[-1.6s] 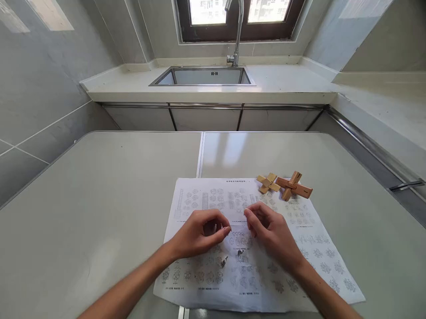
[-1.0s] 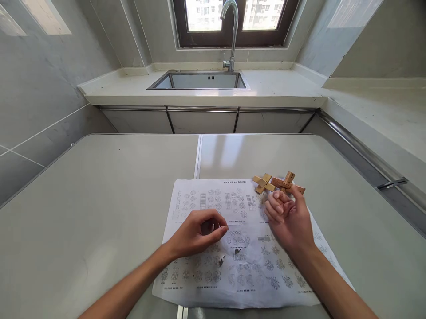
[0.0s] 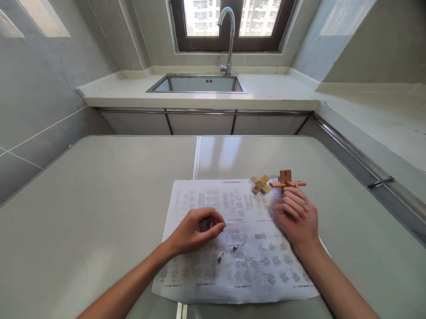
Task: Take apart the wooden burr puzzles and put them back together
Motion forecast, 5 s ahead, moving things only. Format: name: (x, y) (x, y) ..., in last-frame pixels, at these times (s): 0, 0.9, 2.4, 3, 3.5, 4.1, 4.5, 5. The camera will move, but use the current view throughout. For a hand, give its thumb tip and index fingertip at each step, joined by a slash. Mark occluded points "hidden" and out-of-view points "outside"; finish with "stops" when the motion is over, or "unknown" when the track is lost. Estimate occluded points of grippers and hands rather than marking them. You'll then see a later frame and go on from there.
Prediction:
flat brown wooden piece with C-shaped notch: (286, 178) (230, 230) (223, 216) (219, 217) (205, 202) (186, 192) (184, 194) (182, 195)
flat brown notched wooden piece marked 3: (286, 181) (231, 250) (224, 235) (220, 228) (225, 217) (231, 212) (230, 213) (226, 216)
flat brown wooden piece with oval slot: (288, 184) (242, 237) (223, 220) (221, 220) (228, 211) (233, 204) (233, 205) (229, 209)
left hand: (224, 227)/(222, 231) (222, 275)/(239, 211) (234, 258)/(222, 204) (223, 225)/(218, 195) (208, 205)/(203, 186) (194, 203)/(185, 176) (187, 206)/(186, 176) (221, 224)/(213, 233)
right hand: (293, 189)/(305, 198) (249, 263)/(269, 282) (235, 220)/(235, 224) (233, 225)/(233, 227) (239, 218)/(240, 218) (244, 209)/(247, 213) (243, 210)/(246, 214) (240, 215)/(243, 216)

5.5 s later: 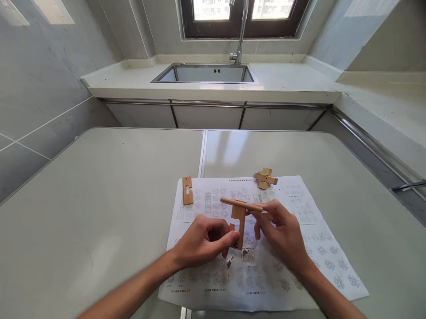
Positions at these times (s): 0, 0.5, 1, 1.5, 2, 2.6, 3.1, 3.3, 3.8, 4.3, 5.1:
flat brown notched wooden piece marked 3: (238, 226) (238, 228) (236, 230) (234, 222) (225, 207) (228, 211) (229, 217) (228, 216) (218, 204) (205, 193) (194, 190)
flat brown wooden piece with oval slot: (241, 205) (242, 205) (241, 205) (253, 192) (251, 216) (241, 222) (239, 224) (238, 223) (226, 210) (214, 197) (204, 191)
left hand: (240, 234)/(228, 252) (242, 237)/(224, 255) (240, 240)/(220, 252) (232, 239)/(218, 248) (220, 216)/(210, 229) (223, 219)/(216, 231) (224, 220)/(219, 229) (230, 228)/(228, 222) (223, 223)/(236, 207) (214, 210)/(222, 190) (202, 202)/(206, 180)
right hand: (253, 211)/(255, 213) (252, 212)/(258, 216) (252, 212)/(258, 218) (265, 197)/(266, 204) (261, 199)/(258, 212) (247, 206)/(244, 209) (245, 208)/(243, 209) (245, 209)/(242, 209) (240, 218)/(233, 213) stops

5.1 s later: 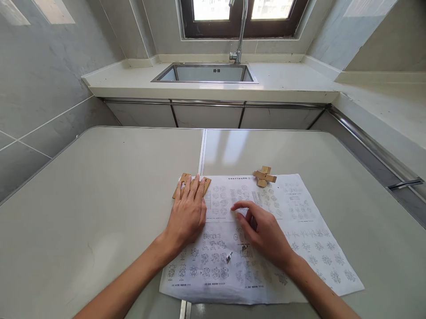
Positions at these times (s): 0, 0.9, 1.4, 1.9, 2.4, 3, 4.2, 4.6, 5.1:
pale notched wooden bar: (264, 176) (264, 176) (264, 176) (263, 176) (258, 179) (219, 208) (228, 230) (228, 230) (229, 234)
pale notched wooden bar: hidden hidden hidden hidden hidden (213, 206) (222, 228) (220, 228) (221, 239)
pale notched wooden bar marked 2: (268, 177) (268, 177) (268, 177) (266, 177) (261, 180) (225, 202) (237, 229) (236, 226) (237, 234)
left hand: (201, 200)/(206, 178) (202, 200)/(205, 183) (218, 214)/(229, 202) (223, 222)/(234, 212) (225, 220)/(233, 211) (230, 221)/(224, 189) (239, 261)/(236, 206) (241, 261)/(237, 205) (233, 259)/(243, 211)
right hand: (239, 215)/(233, 211) (244, 208)/(241, 208) (270, 189)/(271, 181) (264, 192)/(260, 182) (266, 197)/(257, 186) (239, 236)/(227, 231) (237, 233)/(232, 228) (235, 231)/(238, 245) (238, 234)/(232, 250)

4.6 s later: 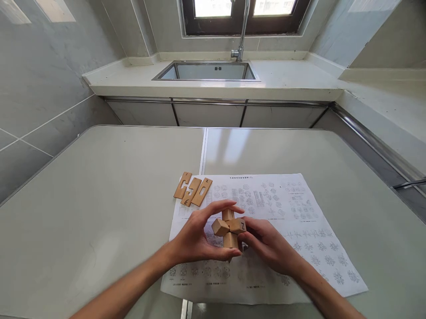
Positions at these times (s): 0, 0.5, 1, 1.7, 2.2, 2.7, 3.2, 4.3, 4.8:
pale notched wooden bar: (230, 229) (230, 234) (239, 227) (230, 220) (210, 193) (222, 214) (222, 213) (206, 224) (178, 226)
pale notched wooden bar: (221, 228) (222, 239) (228, 229) (221, 221) (211, 217) (211, 217) (211, 217) (197, 232) (171, 235)
pale notched wooden bar marked 2: (238, 226) (239, 234) (245, 218) (241, 216) (243, 202) (239, 203) (232, 210) (213, 221) (185, 218)
left hand: (242, 261)/(238, 205) (234, 259)/(245, 211) (230, 240)/(239, 204) (236, 240)/(234, 207) (218, 205)/(209, 182) (224, 226)/(225, 204) (225, 225)/(228, 198) (216, 235)/(215, 206) (192, 230)/(181, 207)
right hand: (236, 231)/(240, 245) (240, 234)/(233, 250) (244, 228)/(230, 226) (240, 224)/(234, 229) (253, 208)/(243, 210) (244, 210)/(245, 212) (236, 218)/(241, 222) (236, 220)/(235, 222) (238, 222)/(236, 226)

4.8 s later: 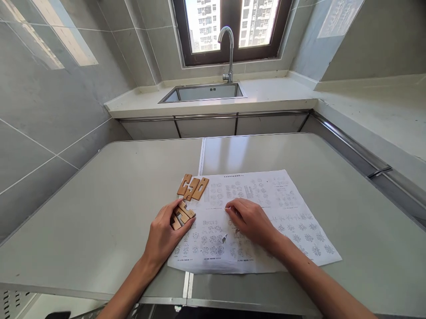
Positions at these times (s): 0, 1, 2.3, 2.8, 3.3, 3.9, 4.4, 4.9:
left hand: (192, 217)/(183, 200) (193, 215)/(177, 196) (178, 179)/(177, 180) (180, 181)/(179, 181) (181, 181)/(180, 182) (181, 180)/(180, 182) (185, 183)/(185, 185) (186, 187)/(187, 188)
right hand: (228, 209)/(228, 214) (230, 209)/(229, 215) (232, 204)/(231, 211) (236, 202)/(234, 208) stops

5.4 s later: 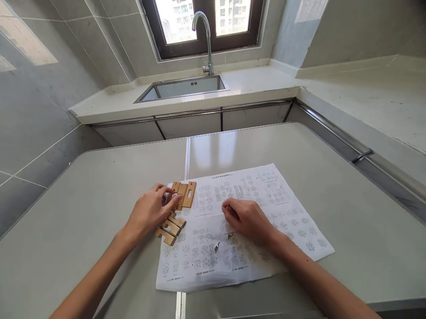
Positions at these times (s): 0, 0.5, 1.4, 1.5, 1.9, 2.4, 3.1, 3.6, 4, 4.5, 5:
flat brown wooden piece with C-shaped notch: (174, 190) (187, 186) (207, 202) (207, 201) (206, 202) (207, 203) (210, 200) stops
flat brown notched wooden piece marked 3: (181, 195) (191, 193) (211, 214) (211, 214) (211, 215) (219, 220) (220, 214) (222, 212) (228, 210) (227, 201) (226, 205)
flat brown wooden piece with oval slot: (189, 194) (198, 197) (220, 217) (220, 217) (220, 220) (229, 224) (232, 212) (235, 201) (239, 195) (243, 193) (240, 195)
pale notched wooden bar: (170, 228) (170, 228) (173, 229) (174, 227) (176, 205) (175, 200) (173, 191) stops
pale notched wooden bar: (166, 237) (166, 237) (169, 238) (170, 236) (173, 211) (172, 205) (170, 196) stops
pale notched wooden bar marked 2: (177, 221) (177, 221) (178, 222) (179, 221) (179, 200) (178, 194) (176, 186) stops
left hand: (180, 195)/(175, 198) (195, 194)/(185, 196) (186, 230)/(182, 209) (187, 227)/(183, 210) (185, 203)/(181, 199) (193, 196)/(192, 185) (210, 210)/(204, 207) (226, 220)/(214, 221) (225, 214)/(216, 223) (220, 201)/(218, 219) (219, 203)/(216, 218)
right hand: (226, 208)/(226, 215) (227, 207)/(226, 214) (216, 228)/(206, 209) (215, 232)/(205, 213) (215, 232)/(206, 216) (216, 235)/(212, 216) (229, 230)/(225, 195) (229, 216)/(233, 182) (232, 206)/(237, 178) (253, 202)/(234, 178) (247, 209)/(233, 182)

